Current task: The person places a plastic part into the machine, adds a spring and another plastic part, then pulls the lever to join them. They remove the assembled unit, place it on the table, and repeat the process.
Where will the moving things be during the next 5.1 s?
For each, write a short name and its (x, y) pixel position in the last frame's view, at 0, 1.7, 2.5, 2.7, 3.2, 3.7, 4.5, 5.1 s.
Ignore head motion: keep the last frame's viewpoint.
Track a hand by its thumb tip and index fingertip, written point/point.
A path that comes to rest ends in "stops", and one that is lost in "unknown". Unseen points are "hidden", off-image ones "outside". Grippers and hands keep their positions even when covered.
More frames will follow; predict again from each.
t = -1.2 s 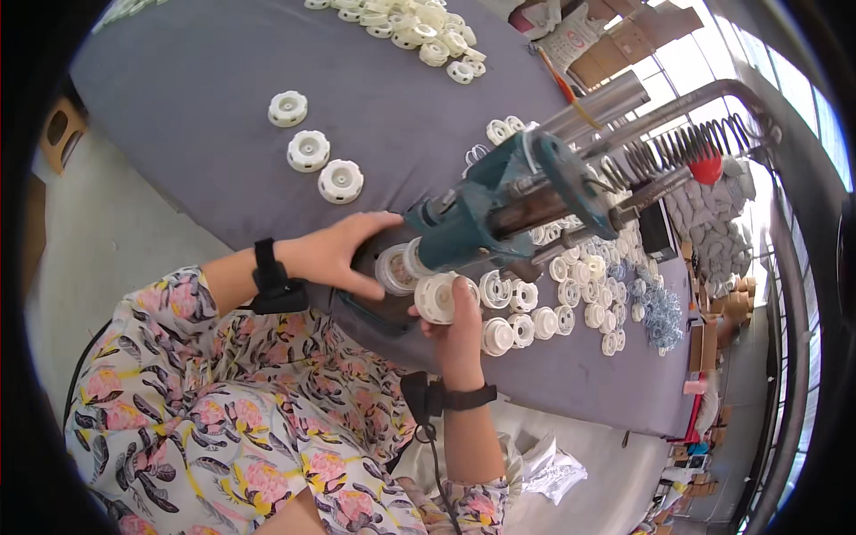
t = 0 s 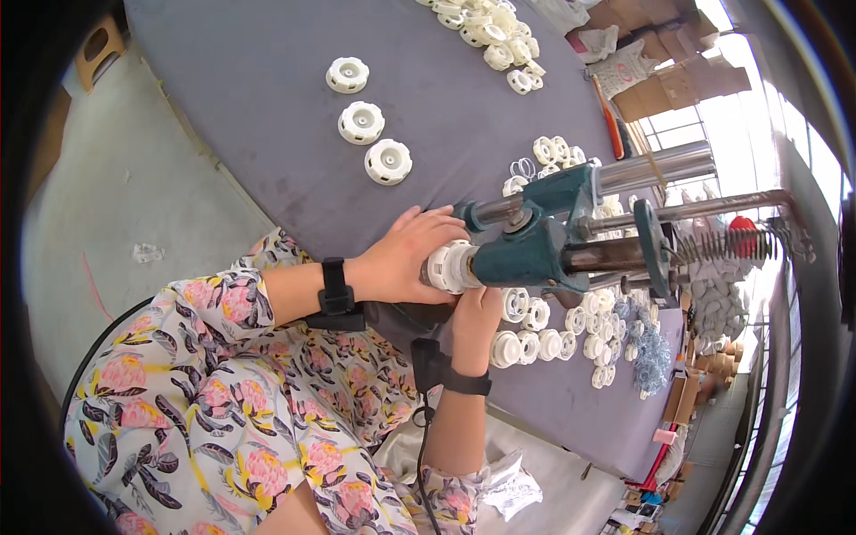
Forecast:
metal press lever with red knob: (702, 250) (565, 404) (507, 379) (508, 387) (504, 390) (514, 391) (499, 381) (492, 351)
white plastic wheel assembly: (452, 266) (455, 281) (458, 286) (456, 279) (457, 295) (457, 286) stops
left hand: (448, 301)/(465, 238) (428, 313)/(475, 269) (443, 315)/(478, 269) (441, 308)/(473, 262) (444, 323)/(474, 275) (438, 316)/(472, 271) (446, 318)/(474, 268) (446, 318)/(470, 265)
right hand: (480, 276)/(468, 278) (534, 522)/(586, 476) (451, 392)/(444, 384) (444, 410)/(432, 400) (445, 405)/(435, 398) (456, 420)/(441, 412) (441, 393)/(433, 384) (454, 356)/(463, 344)

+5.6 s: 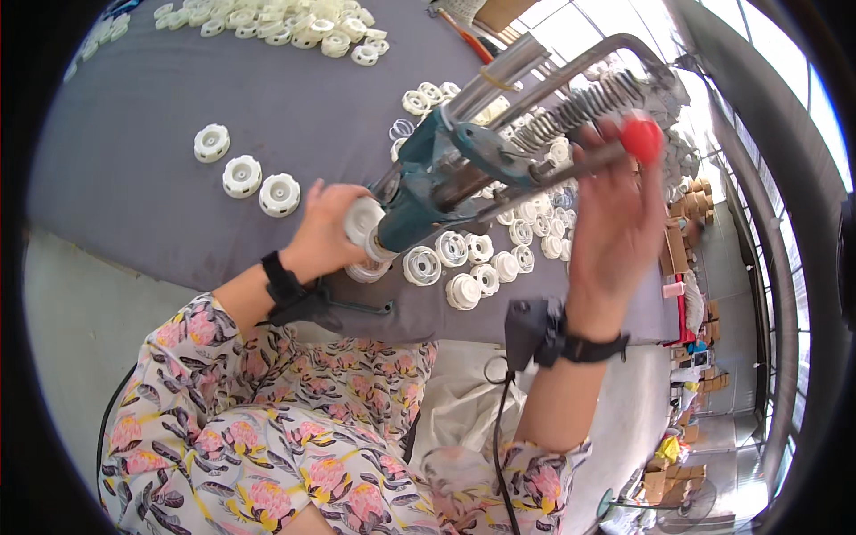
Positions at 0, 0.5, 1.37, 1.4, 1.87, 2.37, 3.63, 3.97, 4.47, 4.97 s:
metal press lever with red knob: (568, 174) (585, 131) (585, 131) (585, 131) (585, 131) (585, 131) (585, 131) (585, 131) (611, 133) (477, 306)
white plastic wheel assembly: (364, 222) (229, 149) (229, 139) stops
white plastic wheel assembly: (504, 266) (504, 266) (515, 269) (516, 269) (533, 262) (382, 256) (371, 259) (368, 262) (374, 259) (369, 253)
left hand: (375, 249)/(366, 196) (239, 180)/(234, 129) (263, 249)/(257, 207) (267, 250)/(261, 211) (277, 246)/(271, 216) (401, 299)/(399, 223) (379, 300)/(393, 241) (375, 305)/(398, 246) (377, 302)/(396, 240) (375, 293)/(395, 231)
right hand: (662, 179)/(638, 131) (512, 269)/(516, 257) (510, 275)/(517, 259) (515, 273)/(521, 258) (542, 250)/(544, 246) (413, 239)/(406, 229) (368, 283)/(391, 263) (392, 308)/(403, 283) (728, 116)/(699, 71) (504, 426)/(518, 380)

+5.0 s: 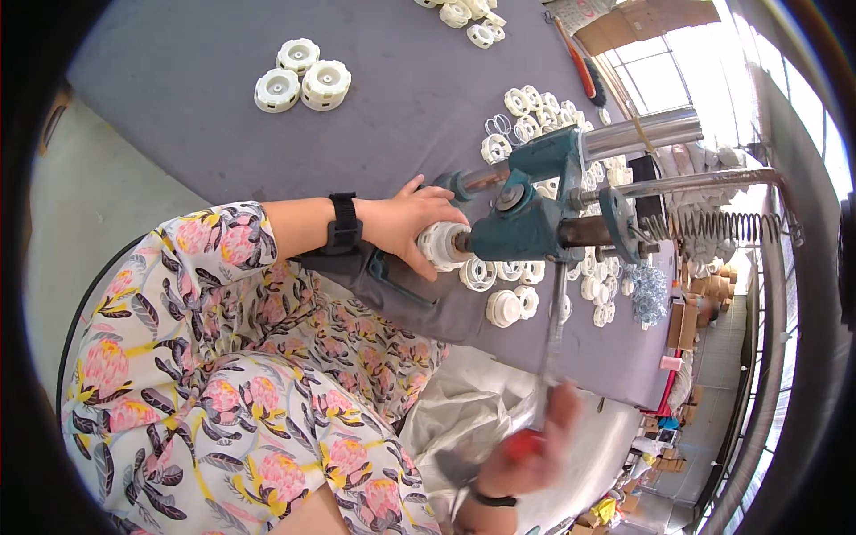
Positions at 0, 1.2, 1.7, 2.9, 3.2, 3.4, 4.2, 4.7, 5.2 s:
metal press lever with red knob: (552, 341) (648, 347) (701, 229) (701, 229) (701, 229) (701, 229) (701, 229) (681, 275) (535, 329)
white plastic wheel assembly: (441, 245) (451, 225) (378, 125) stops
white plastic wheel assembly: (503, 308) (503, 308) (514, 305) (456, 249) (451, 239) (454, 243) (449, 250) (454, 247) (453, 239)
left hand: (427, 282)/(464, 228) (443, 266)/(465, 208) (362, 178)/(383, 125) (444, 282)/(478, 222) (436, 272)/(464, 210) (437, 277)/(464, 218) (439, 288)/(466, 226) (445, 284)/(469, 225) (444, 278)/(466, 221)
right hand: (526, 446)/(554, 411) (689, 430)/(695, 366) (502, 314)/(527, 295) (483, 228)/(471, 221) (471, 260)/(469, 251) (451, 270)/(471, 242) (674, 311)/(681, 280) (784, 304)/(776, 272) (493, 412)/(520, 364)

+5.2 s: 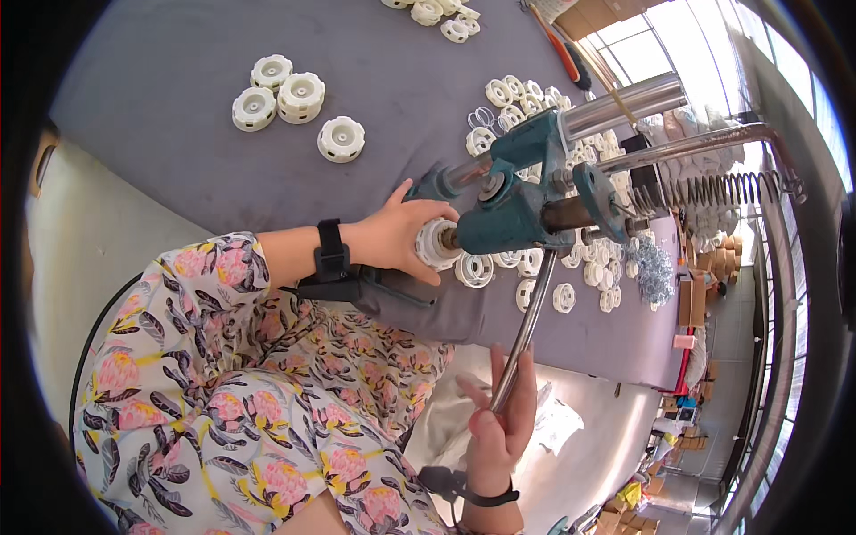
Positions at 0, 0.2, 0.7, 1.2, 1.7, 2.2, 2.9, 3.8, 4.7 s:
metal press lever with red knob: (526, 328) (526, 342) (521, 327) (520, 322) (524, 341) (508, 338) (660, 311) (671, 202) (671, 202)
white plastic wheel assembly: (436, 243) (440, 247) (446, 253) (439, 246) (443, 256) (446, 258) (449, 239) (300, 199) (301, 186)
left hand: (433, 284)/(451, 225) (435, 284)/(453, 228) (445, 287)/(453, 234) (438, 282)/(449, 226) (428, 293)/(454, 240) (443, 301)/(453, 241) (445, 278)/(452, 219) (291, 232)/(287, 160) (298, 218)/(310, 174)
right hand: (486, 416)/(510, 365) (494, 397)/(488, 349) (476, 342)/(463, 365) (482, 350)/(468, 374) (480, 369)/(467, 392) (468, 348)/(458, 376) (740, 383)/(727, 309) (546, 202)/(564, 179) (543, 231)/(542, 222)

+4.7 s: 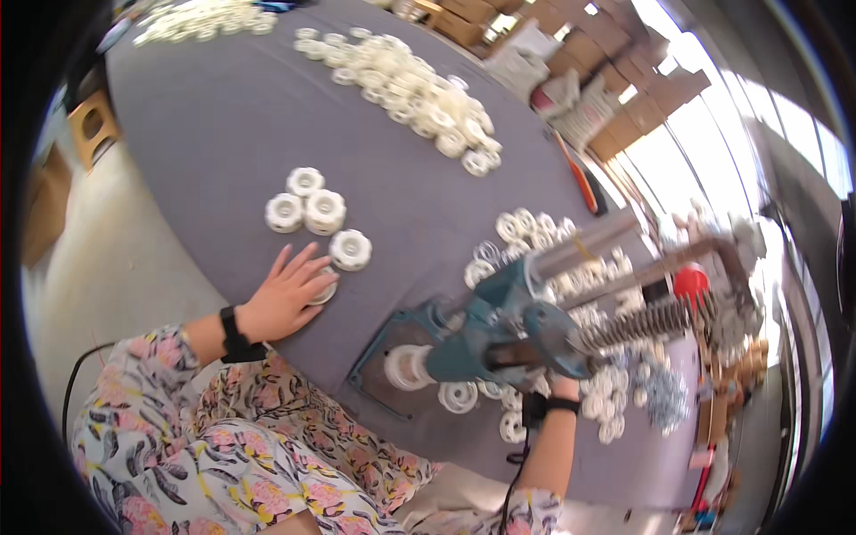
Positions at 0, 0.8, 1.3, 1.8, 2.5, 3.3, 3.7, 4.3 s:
white plastic wheel assembly: hidden hidden (448, 364) (430, 362) (425, 372) stops
left hand: (316, 310)/(333, 276) (334, 340)/(340, 301) (435, 394)/(455, 339) (427, 392)/(447, 345) (411, 399)/(443, 350) (414, 397)/(445, 348) (406, 396)/(447, 348) (412, 404)/(441, 351)
right hand: (548, 360)/(548, 351) (569, 364)/(580, 359) (472, 355)/(473, 344) (453, 379)/(458, 359) (415, 392)/(445, 372) (407, 382)/(449, 363) (413, 393)/(448, 379) (456, 412)/(477, 392)

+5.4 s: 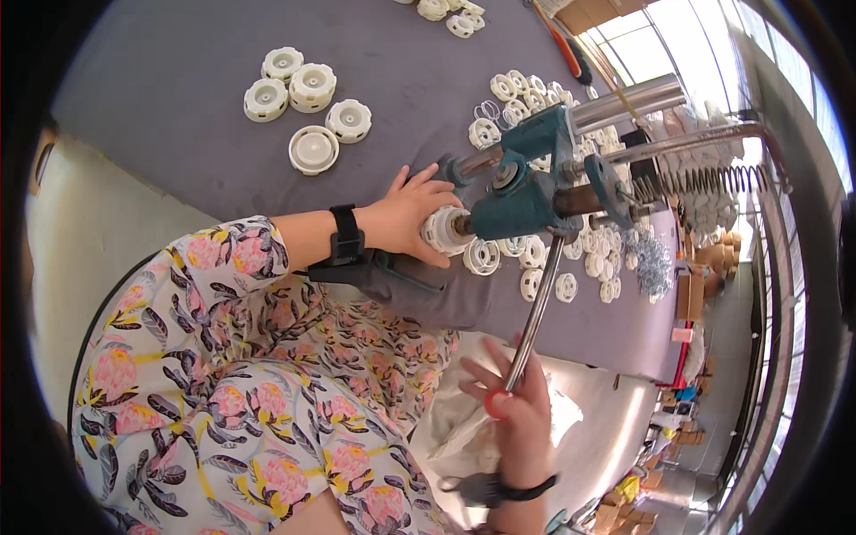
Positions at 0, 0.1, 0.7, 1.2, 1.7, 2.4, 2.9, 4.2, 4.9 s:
metal press lever with red knob: (535, 314) (539, 314) (521, 299) (525, 305) (523, 304) (528, 313) (523, 313) (629, 167) (629, 167)
white plastic wheel assembly: (445, 230) (451, 229) (451, 228) (452, 228) (451, 230) (447, 228) (449, 236) (424, 196) hidden
white plastic wheel assembly: hidden hidden hidden hidden hidden hidden hidden (598, 226) (547, 206)
left hand: (438, 267)/(454, 208) (441, 267)/(457, 208) (450, 264)/(459, 207) (448, 266)/(463, 209) (452, 266)/(458, 205) (440, 262)/(460, 209) (452, 269)/(462, 217) (440, 225)/(441, 172) (270, 227)/(275, 170)
right hand: (517, 387)/(540, 331) (499, 375)/(482, 335) (471, 327)/(461, 324) (476, 340)/(462, 334) (473, 333)/(461, 330) (477, 349)/(463, 345) (473, 343)/(458, 338) (584, 234)/(581, 219) (541, 218)/(558, 207)

